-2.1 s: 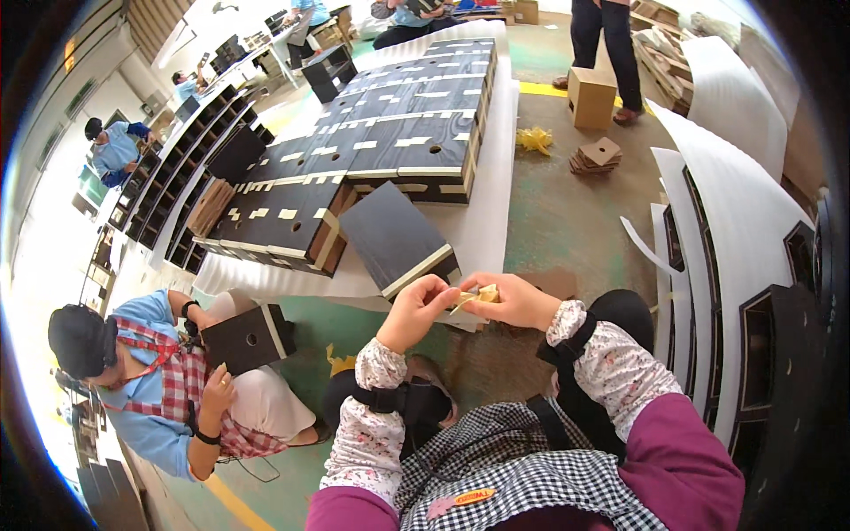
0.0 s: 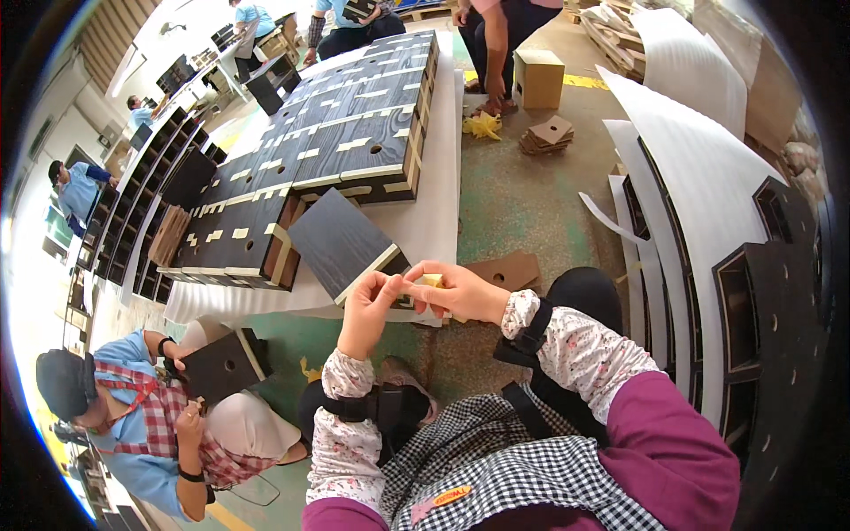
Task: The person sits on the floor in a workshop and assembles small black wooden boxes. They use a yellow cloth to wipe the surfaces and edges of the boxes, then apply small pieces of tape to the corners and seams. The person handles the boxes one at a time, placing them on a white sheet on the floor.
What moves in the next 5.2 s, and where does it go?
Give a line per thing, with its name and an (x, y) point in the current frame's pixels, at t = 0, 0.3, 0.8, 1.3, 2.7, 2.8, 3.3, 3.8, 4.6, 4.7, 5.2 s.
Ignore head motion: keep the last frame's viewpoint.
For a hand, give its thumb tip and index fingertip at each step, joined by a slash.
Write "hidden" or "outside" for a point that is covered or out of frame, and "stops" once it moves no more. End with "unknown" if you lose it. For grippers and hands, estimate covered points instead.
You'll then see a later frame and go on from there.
black wooden box with round hole: (345, 246) (345, 246) (345, 246) (345, 246) (345, 246) (345, 246) (345, 246) (345, 246) (344, 224) (348, 227) (369, 246)
crumpled wad of yellow masking tape: (432, 288) (448, 267) (448, 281) (453, 283) (438, 306) (442, 304) (434, 362) (477, 250) (477, 257) (476, 250) (460, 270)
left hand: (397, 280)/(398, 287) (379, 259)/(375, 260) (398, 254)/(390, 248) (398, 255)/(388, 249) (384, 299)/(365, 235) (375, 312)/(361, 242) unknown
right hand: (412, 289)/(408, 291) (438, 243)/(426, 248) (433, 258)/(425, 262) (436, 262)/(427, 263) (426, 298)/(416, 293) (430, 295)/(420, 292) (423, 359)/(407, 349) (485, 205)/(459, 224) (460, 207)/(437, 222) (467, 198)/(438, 213) (431, 241)/(430, 228)

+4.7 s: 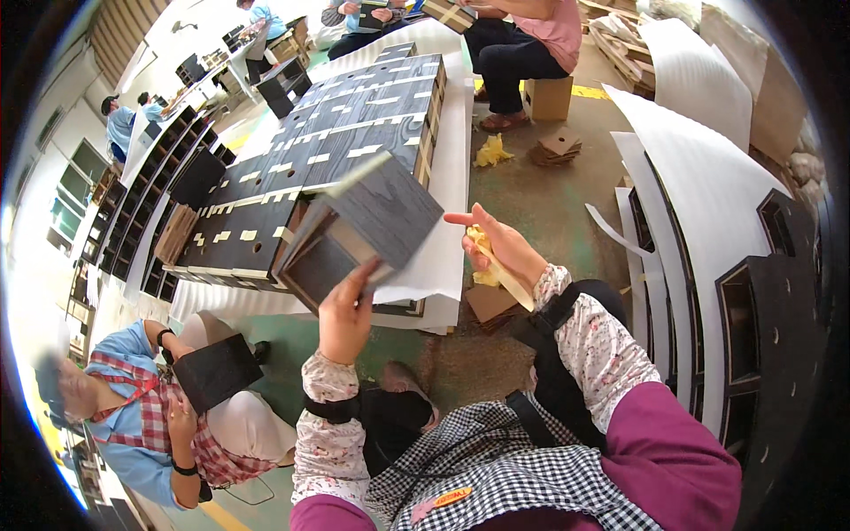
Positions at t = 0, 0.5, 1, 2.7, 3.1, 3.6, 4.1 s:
black wooden box with round hole: (359, 234) (378, 252) (370, 268) (359, 242) stops
crumpled wad of yellow masking tape: (485, 260) (467, 279) (450, 297) (438, 281) (470, 296) (461, 301) (464, 300)
left hand: (370, 291)/(368, 263) (394, 301)/(410, 277) (369, 275)/(384, 269) (427, 301)/(421, 298) (411, 249)/(402, 236) stops
right hand: (477, 208)/(448, 222) (440, 250)/(439, 236) (429, 278)/(429, 255) (438, 302)/(431, 290) (452, 242)/(450, 244) (444, 258)/(440, 258) (447, 254)/(441, 255)

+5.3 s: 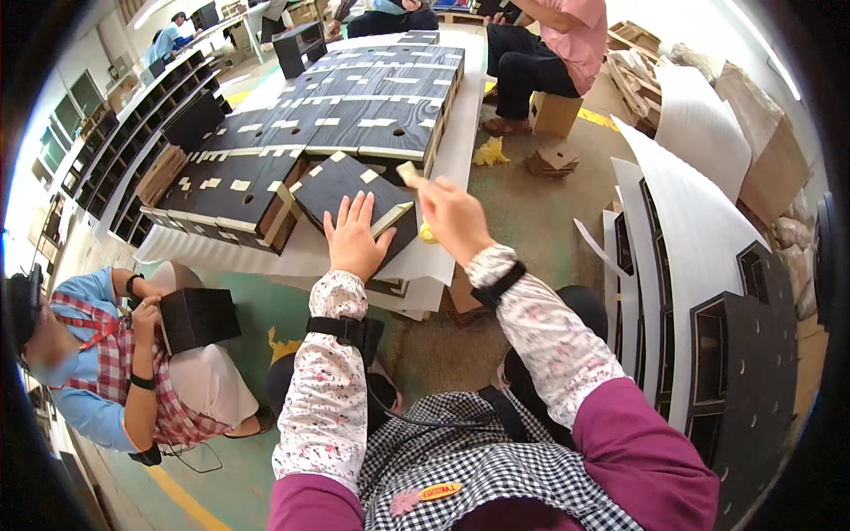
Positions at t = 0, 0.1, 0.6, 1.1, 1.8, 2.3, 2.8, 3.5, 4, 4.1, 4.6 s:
black wooden box with round hole: (353, 206) (353, 206) (353, 206) (353, 206) (353, 206) (364, 223) (352, 219) (357, 215) (357, 215) (357, 215) (352, 220)
crumpled wad of yellow masking tape: (426, 223) (414, 212) (413, 280) (420, 339) (489, 319) (463, 250) (444, 259) (439, 257) (439, 258) (440, 259) (372, 192)
left hand: (393, 229)/(371, 193) (393, 230)/(371, 194) (393, 233)/(372, 196) (368, 228)/(370, 206) (380, 226)/(352, 199) (336, 235)/(332, 214) (322, 204)/(324, 188) (365, 230)/(354, 218) (363, 235)/(353, 224) (365, 236)/(354, 226) (354, 250)/(341, 222)
right hand: (427, 205)/(418, 190) (418, 217)/(408, 195) (412, 242)/(407, 226) (416, 285)/(403, 276) (491, 260)/(469, 244) (475, 210)/(465, 203) (440, 229)/(442, 219) (433, 245)/(430, 248) (433, 249)/(433, 249) (432, 248)/(431, 248) (390, 205)/(395, 203)

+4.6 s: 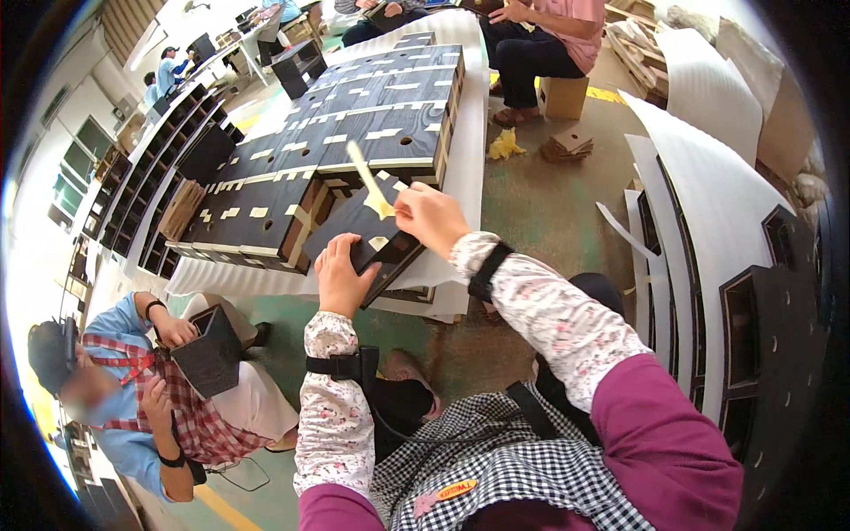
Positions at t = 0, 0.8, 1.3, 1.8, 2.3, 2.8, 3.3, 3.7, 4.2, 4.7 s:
black wooden box with round hole: (368, 236) (374, 231) (395, 233) (371, 233) (365, 230) stops
crumpled wad of yellow masking tape: (384, 207) (406, 255) (388, 254) (457, 288) (455, 282) (487, 300) (477, 289) (476, 289) (472, 281) (457, 217)
left hand: (374, 265)/(358, 239) (379, 257)/(361, 235) (385, 264)/(377, 233) (322, 248)/(338, 220) (388, 248)/(385, 222) (379, 265)/(386, 238) (406, 231)/(398, 221) (405, 229)/(395, 222) (399, 248)/(387, 223) (390, 258)/(370, 221)
right hand: (402, 217)/(408, 215) (407, 247)/(403, 245) (412, 267)/(408, 261) (441, 266)/(444, 273) (449, 249)/(432, 250) (451, 235)/(446, 228) (448, 232)/(436, 227) (453, 233)/(450, 234) (443, 231)/(440, 232) (418, 238)/(415, 231)

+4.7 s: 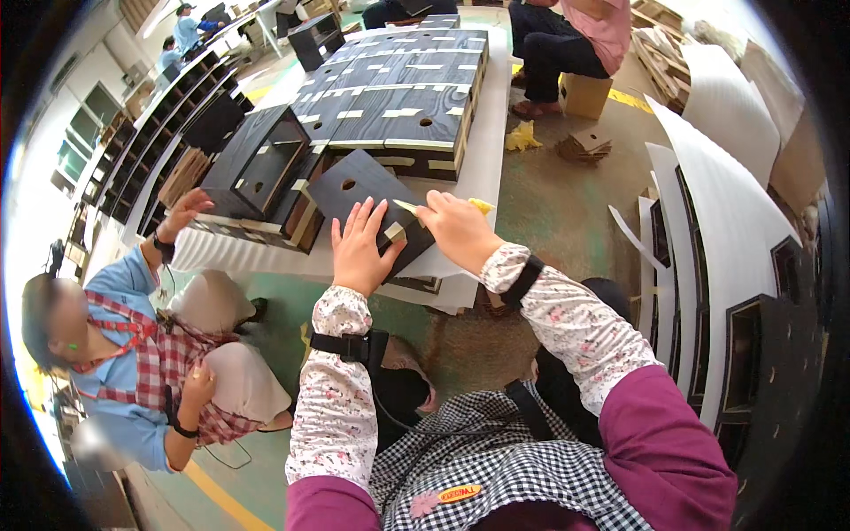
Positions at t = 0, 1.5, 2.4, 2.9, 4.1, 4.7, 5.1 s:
crumpled wad of yellow masking tape: (475, 207) (403, 243) (416, 237) (471, 275) (400, 224) (397, 223) (372, 226)
left hand: (400, 243)/(383, 202) (396, 252)/(368, 210) (408, 238)/(372, 197) (405, 239)/(396, 222) (385, 256)/(377, 238) (387, 259)/(374, 234) (389, 263)/(357, 220)
right hand: (432, 225)/(430, 218) (421, 252)/(418, 250) (438, 255)/(427, 249) (461, 242)/(457, 240) (392, 215)/(399, 213) (390, 218)/(396, 216) (388, 245)/(391, 243)

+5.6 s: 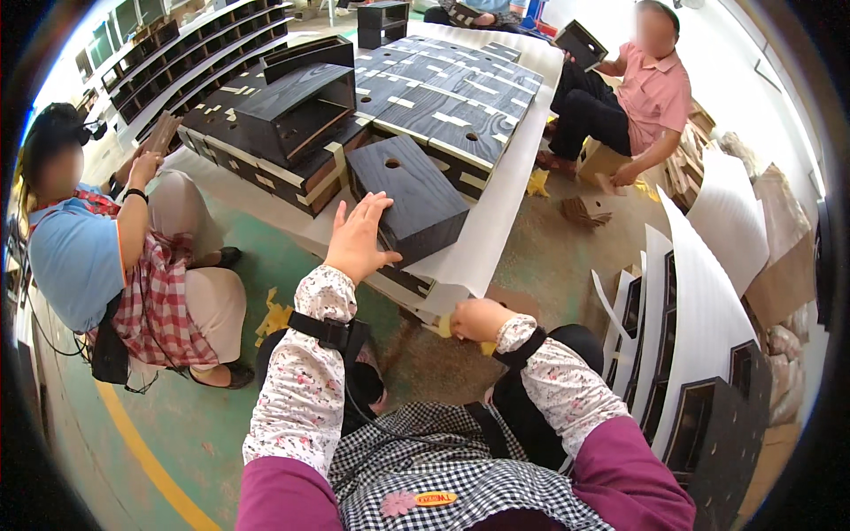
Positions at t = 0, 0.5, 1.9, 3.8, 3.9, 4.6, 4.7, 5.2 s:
black wooden box with round hole: (406, 198) (406, 198) (406, 198) (411, 219) (413, 222) (429, 225) (432, 227) (466, 225)
crumpled wad of yellow masking tape: (458, 332) (480, 299) (300, 389) hidden hidden hidden hidden hidden
left hand: (395, 257)/(388, 202) (467, 330)/(484, 263) (317, 393)/(305, 388) (388, 202)/(395, 211) (392, 205)/(398, 215) (419, 219)/(421, 220) (423, 222)/(422, 225) (319, 184)/(361, 198)
right hand: (452, 329)/(452, 324) (494, 245)/(479, 240) (476, 261)/(466, 259) (452, 205)/(446, 208) (452, 207)/(445, 212) (475, 206)/(453, 215) (479, 210)/(457, 219) (536, 203)/(503, 214)

